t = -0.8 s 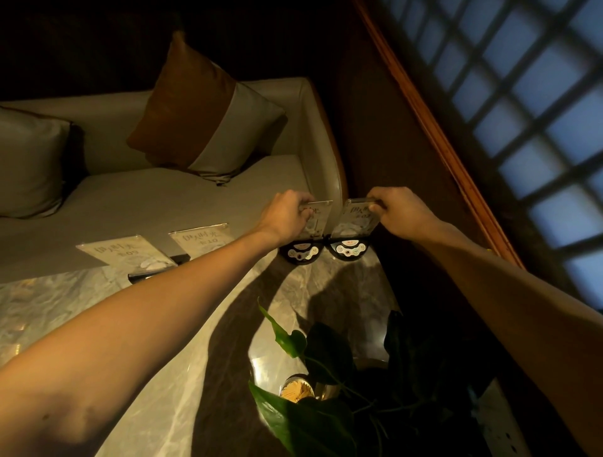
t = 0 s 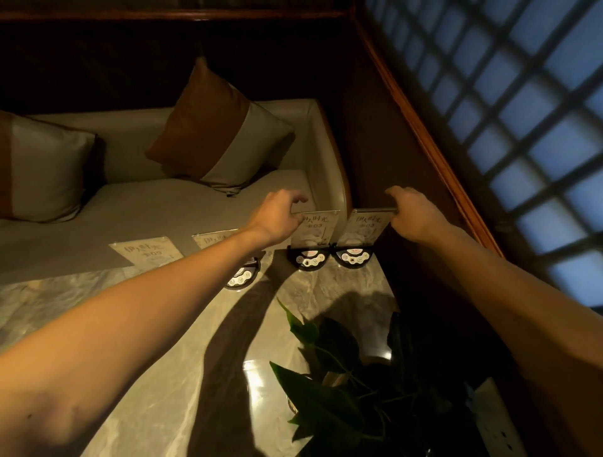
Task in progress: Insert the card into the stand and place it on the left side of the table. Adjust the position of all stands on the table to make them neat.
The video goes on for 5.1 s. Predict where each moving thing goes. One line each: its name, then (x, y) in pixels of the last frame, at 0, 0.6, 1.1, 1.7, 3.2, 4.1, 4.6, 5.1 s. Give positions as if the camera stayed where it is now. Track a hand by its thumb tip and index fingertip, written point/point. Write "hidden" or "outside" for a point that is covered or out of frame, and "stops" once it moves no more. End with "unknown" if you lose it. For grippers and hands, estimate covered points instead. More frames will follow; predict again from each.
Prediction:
clear card stand with black base: (313, 237) (294, 239) stops
clear card stand with black base: (229, 254) (229, 254) (213, 259) (235, 246) (245, 244) (243, 245) (222, 255) (222, 255)
left hand: (301, 214)/(305, 195) (241, 235)/(233, 197) (189, 249)/(193, 227) (225, 226)/(231, 220) (238, 223)/(244, 217) (238, 224)/(242, 218) (217, 228)/(217, 210) (128, 257)/(129, 226)
right hand: (391, 218)/(386, 188) (299, 218)/(305, 175) (236, 242)/(228, 232) (259, 229)/(252, 225) (269, 221)/(263, 219) (269, 222)/(262, 222) (256, 221)/(257, 202) (164, 245)/(159, 209)

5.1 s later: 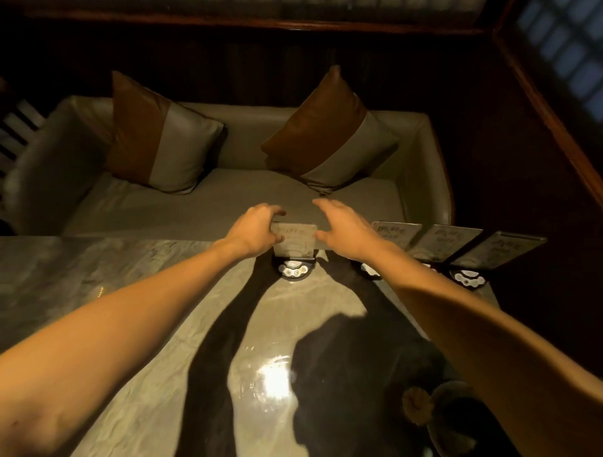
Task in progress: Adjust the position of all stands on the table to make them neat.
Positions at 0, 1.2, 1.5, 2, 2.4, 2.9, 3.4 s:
clear card stand with black base: (295, 248) (331, 245) stops
left hand: (281, 237)/(282, 210) (319, 224)/(318, 218) (318, 224)/(318, 221) (318, 225)/(318, 224) (316, 224)/(317, 221) stops
right hand: (316, 232)/(315, 200) (357, 225)/(350, 224) stops

